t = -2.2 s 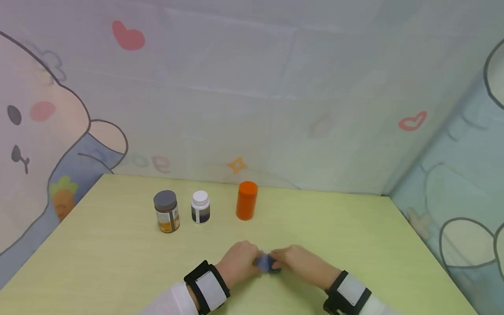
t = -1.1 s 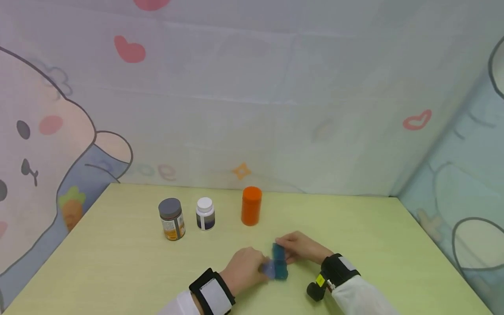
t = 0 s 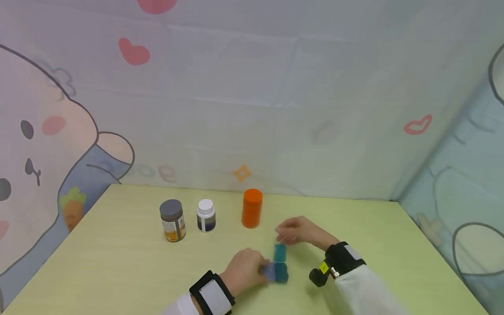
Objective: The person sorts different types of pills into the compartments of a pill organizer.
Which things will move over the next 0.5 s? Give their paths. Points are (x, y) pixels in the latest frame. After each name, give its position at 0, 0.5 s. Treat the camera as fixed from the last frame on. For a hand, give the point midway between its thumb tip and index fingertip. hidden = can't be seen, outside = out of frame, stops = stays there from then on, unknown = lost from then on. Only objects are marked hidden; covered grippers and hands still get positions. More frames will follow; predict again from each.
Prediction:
right hand: (282, 224) (268, 191)

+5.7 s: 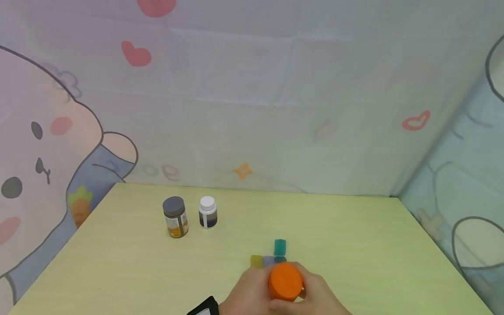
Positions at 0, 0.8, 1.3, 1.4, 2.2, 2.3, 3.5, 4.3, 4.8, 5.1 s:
orange pill bottle: (283, 285) (278, 303) (278, 305) stops
orange bottle cap: (286, 281) (279, 298) (278, 299) (278, 298) (276, 300) (276, 300) (276, 300) (277, 300) (278, 295) (299, 261)
left hand: (300, 282) (298, 302) (295, 302) (294, 302) (294, 306) (295, 306) (294, 305) (292, 300) (291, 303) (292, 305)
right hand: (276, 273) (267, 283) (264, 281) (264, 281) (285, 282) (289, 283) (281, 282) (266, 283) (274, 281) (296, 249)

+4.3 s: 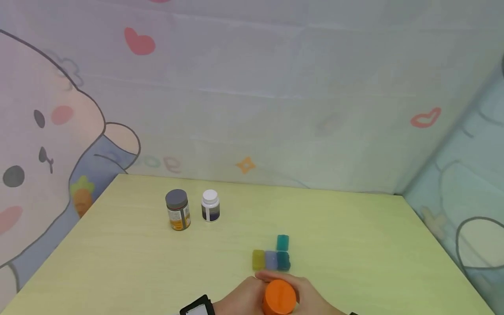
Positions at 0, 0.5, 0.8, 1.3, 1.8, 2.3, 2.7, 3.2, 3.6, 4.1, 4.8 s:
orange bottle cap: (280, 296) (283, 291) (305, 258) (327, 238) (346, 246) (347, 264) (348, 271) stops
right hand: (268, 278) (276, 277) (300, 246) (326, 230) (341, 238) (341, 255) (341, 262) (335, 243) (303, 235) (288, 245) (287, 254)

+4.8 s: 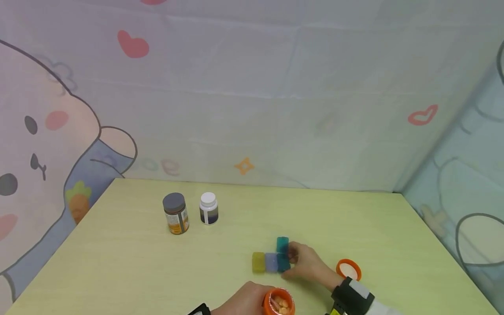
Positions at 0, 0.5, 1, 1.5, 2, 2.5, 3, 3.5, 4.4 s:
yellow, purple and teal pill organizer: (272, 262) (285, 257) (279, 265) (278, 267) (278, 268) (276, 268) (275, 268) (274, 268) (272, 265)
orange pill bottle: (279, 304) (266, 264) (266, 254) (272, 255) (276, 256) (275, 255) (270, 256) (269, 252) (277, 234)
left hand: (291, 300) (276, 260) (273, 248) (275, 247) (276, 250) (275, 250) (272, 251) (273, 249) (286, 234)

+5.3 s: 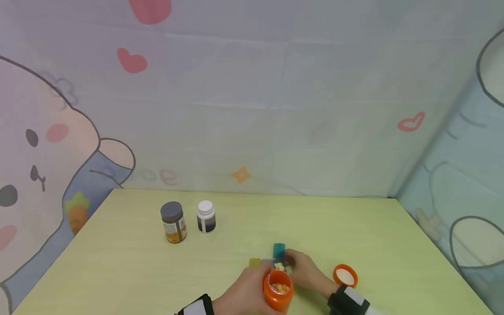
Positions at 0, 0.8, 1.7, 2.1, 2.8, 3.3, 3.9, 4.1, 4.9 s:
orange pill bottle: (278, 290) (277, 303) (277, 302) (277, 301) (277, 302) (279, 300) (279, 300) (279, 300) (277, 305)
orange bottle cap: (345, 277) (345, 277) (345, 277) (344, 276) (344, 268) (334, 253) (309, 260) (302, 266) (281, 296)
left hand: (290, 282) (288, 295) (289, 294) (289, 294) (290, 294) (293, 292) (293, 293) (293, 293) (297, 289)
right hand: (285, 259) (284, 260) (328, 244) (340, 263) (340, 259) (332, 246) (309, 251) (302, 255) (275, 286)

